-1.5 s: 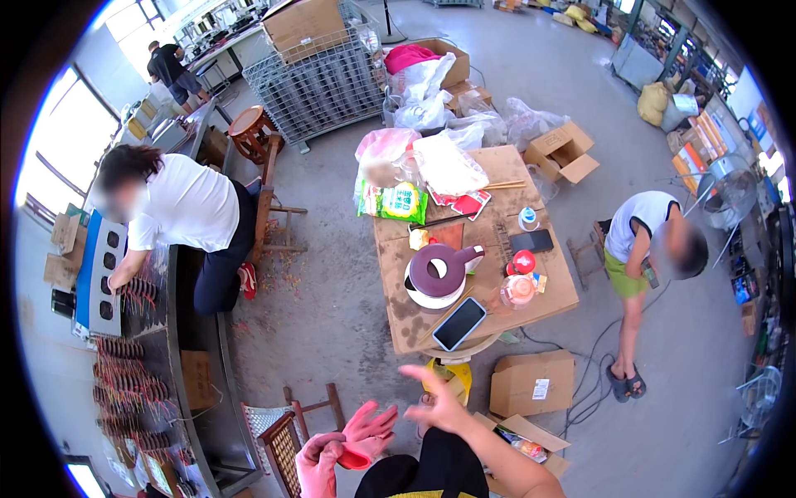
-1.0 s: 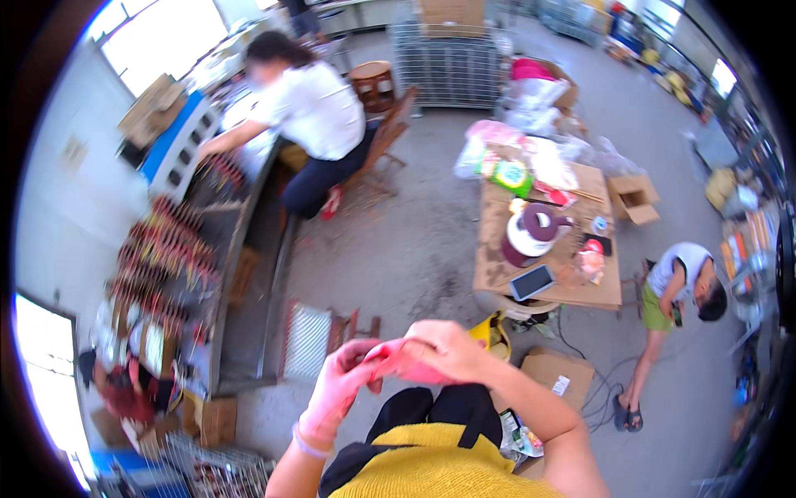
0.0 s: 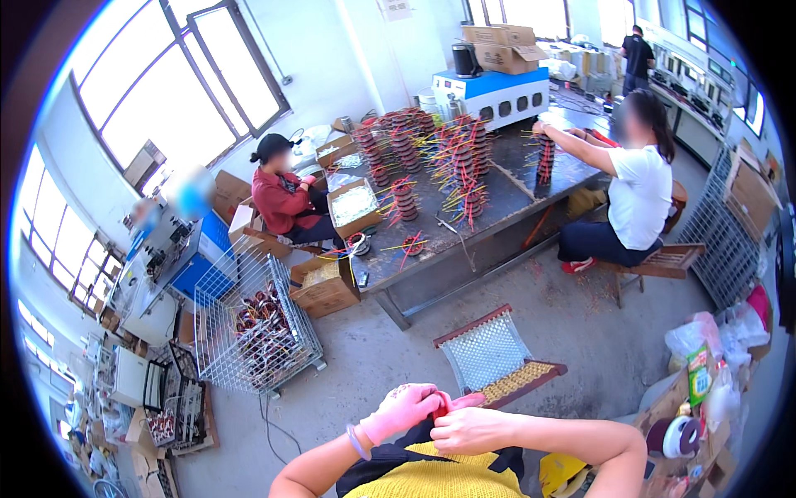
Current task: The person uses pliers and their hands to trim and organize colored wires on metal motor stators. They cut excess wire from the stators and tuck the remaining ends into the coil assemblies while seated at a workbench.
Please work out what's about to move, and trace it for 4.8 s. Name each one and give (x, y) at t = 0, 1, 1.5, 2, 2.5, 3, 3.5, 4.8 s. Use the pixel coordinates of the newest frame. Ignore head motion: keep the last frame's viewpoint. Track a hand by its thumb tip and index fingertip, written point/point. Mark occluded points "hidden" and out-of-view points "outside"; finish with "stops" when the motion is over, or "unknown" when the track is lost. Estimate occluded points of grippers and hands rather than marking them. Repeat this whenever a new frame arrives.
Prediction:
pink work glove: (453, 405) (377, 265) (369, 229) (398, 180) (396, 203) (401, 197) hidden hidden
left hand: (439, 398)/(441, 404) (359, 293)/(354, 287) (365, 273)/(360, 267) (409, 198)/(407, 190) (408, 208)/(406, 207) (428, 194)/(428, 193) (485, 181)/(486, 182) (438, 317)/(435, 321)
right hand: (449, 447)/(449, 443) (376, 263)/(375, 254) (370, 210)/(368, 208) (371, 198)/(377, 169) (378, 220)/(382, 201) (388, 216)/(388, 206) (464, 194)/(463, 194) (472, 272)/(469, 273)

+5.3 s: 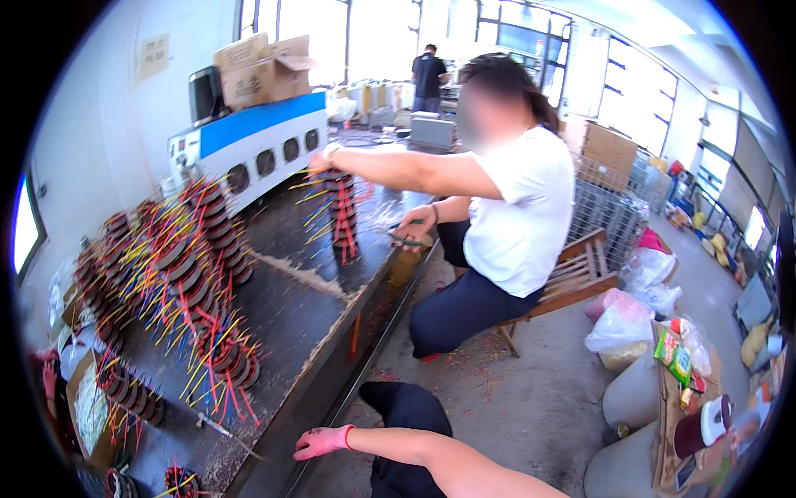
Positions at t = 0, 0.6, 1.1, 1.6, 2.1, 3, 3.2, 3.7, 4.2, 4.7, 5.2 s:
red-coil stator with short colored wires: (182, 482) (182, 482) (182, 482) (182, 482) (182, 482) (182, 482) (182, 482) (189, 485) (195, 384) (220, 332) (217, 339)
left hand: outside outside outside outside outside outside outside outside/(172, 460) (218, 415)/(180, 360) (242, 348)/(212, 312) (225, 367)/(201, 337)
right hand: (295, 459)/(301, 455) outside (292, 494)/(287, 495) outside outside outside outside outside (265, 418)/(253, 418) (291, 430)/(279, 432) (289, 446)/(281, 448)

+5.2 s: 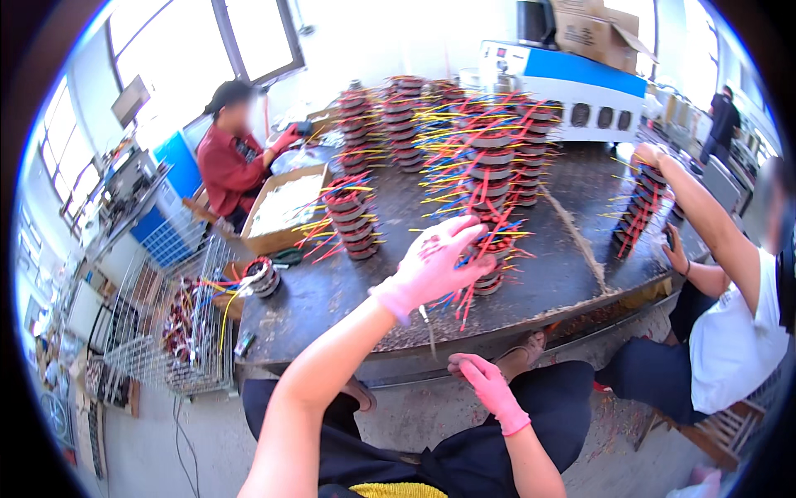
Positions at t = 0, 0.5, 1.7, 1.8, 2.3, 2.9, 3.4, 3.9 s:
stator with white sleeves and long colored wires: (261, 276) (262, 276) (264, 277) (266, 277) (305, 311) hidden hidden (326, 322)
left hand: (481, 267)/(477, 228) (277, 275)/(274, 266) (277, 296)/(266, 256) (276, 297)/(268, 255) (311, 340)/(316, 295) (318, 313)/(320, 290) (305, 319)/(312, 292) (338, 351)/(333, 305)
right hand: (460, 365)/(449, 359) (352, 378)/(348, 371) (385, 402)/(379, 399) (385, 404)/(379, 401) (395, 417)/(387, 412) (380, 412)/(380, 402) (405, 437)/(401, 420) (387, 441)/(386, 429)

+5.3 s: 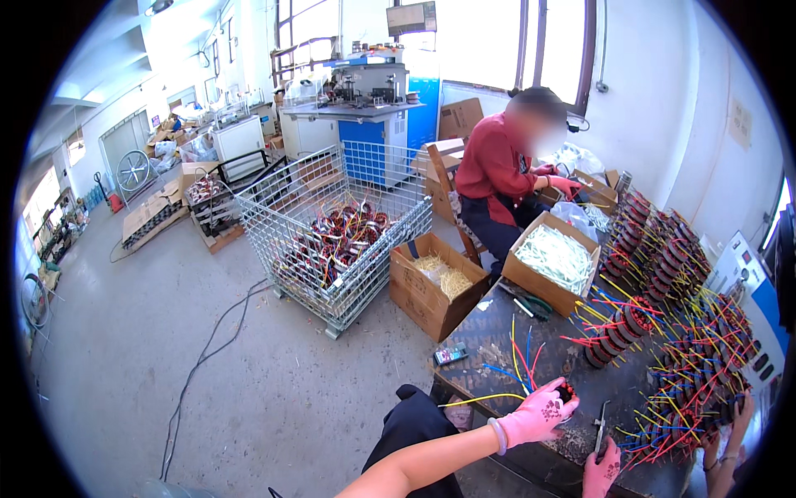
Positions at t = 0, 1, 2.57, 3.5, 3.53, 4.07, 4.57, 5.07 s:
stator with white sleeves and long colored wires: (558, 398) (549, 401) (523, 387) (543, 384) (543, 384) (539, 398) (552, 401) (551, 402)
left hand: (558, 435)/(577, 400) (553, 430)/(566, 398) (512, 407)/(550, 381) (529, 410)/(560, 387) (529, 409)/(560, 386) (524, 422)/(560, 396) (543, 414)/(570, 401) (540, 420)/(566, 401)
right hand: (594, 457)/(608, 441) (578, 453)/(592, 443) (569, 445)/(584, 436) (567, 441)/(580, 435) (568, 441)/(581, 435) (574, 454)/(588, 443) (581, 456)/(594, 447) (593, 456)/(608, 444)

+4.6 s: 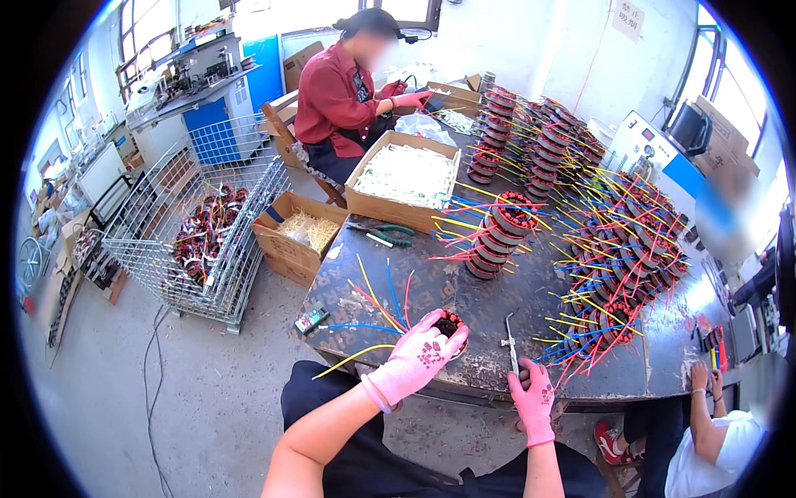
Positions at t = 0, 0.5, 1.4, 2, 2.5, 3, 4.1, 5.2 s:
pink work glove: hidden hidden hidden hidden hidden (522, 452) (427, 408) (370, 400)
right hand: (510, 378)/(521, 363) (522, 375)/(535, 358) (463, 397)/(488, 365) (553, 448)/(555, 443) (531, 442)/(531, 429) (557, 437)/(534, 407) unknown

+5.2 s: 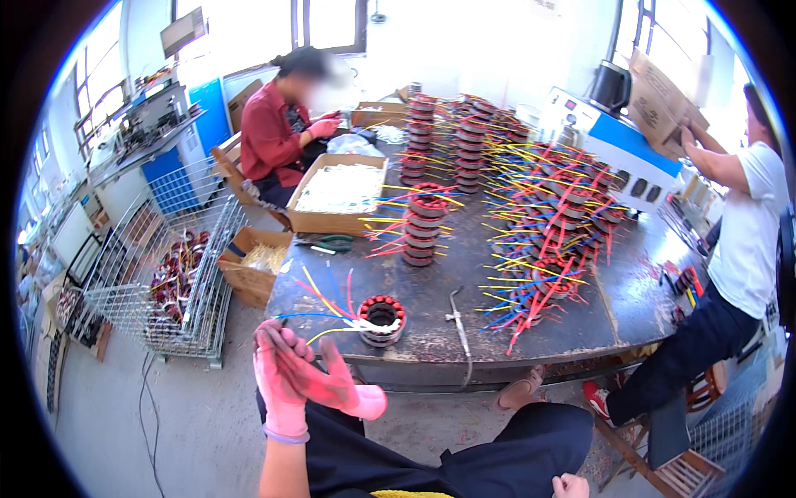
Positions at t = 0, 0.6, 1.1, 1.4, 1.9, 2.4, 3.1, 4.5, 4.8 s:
green-handled pliers: hidden hidden hidden hidden hidden hidden hidden (607, 295) (569, 350)
pink work glove: (326, 380) (334, 383) (445, 409) (448, 403) (466, 377) (445, 428) hidden (435, 438) (434, 448)
left hand: (254, 333)/(272, 325) (265, 337)/(284, 325) (422, 351)/(435, 345) (420, 350)/(433, 342) (406, 352)/(403, 343) (434, 420)/(441, 417) (444, 425)/(450, 427) (437, 429)/(449, 431) (433, 438)/(441, 441)
right hand: (550, 477)/(559, 486) (336, 461)/(354, 455) (350, 456)/(348, 444) (383, 414)/(379, 406) (473, 389)/(471, 379) (436, 444)/(447, 426) (457, 429)/(463, 418) (596, 339)/(600, 342) (552, 391)/(559, 393)

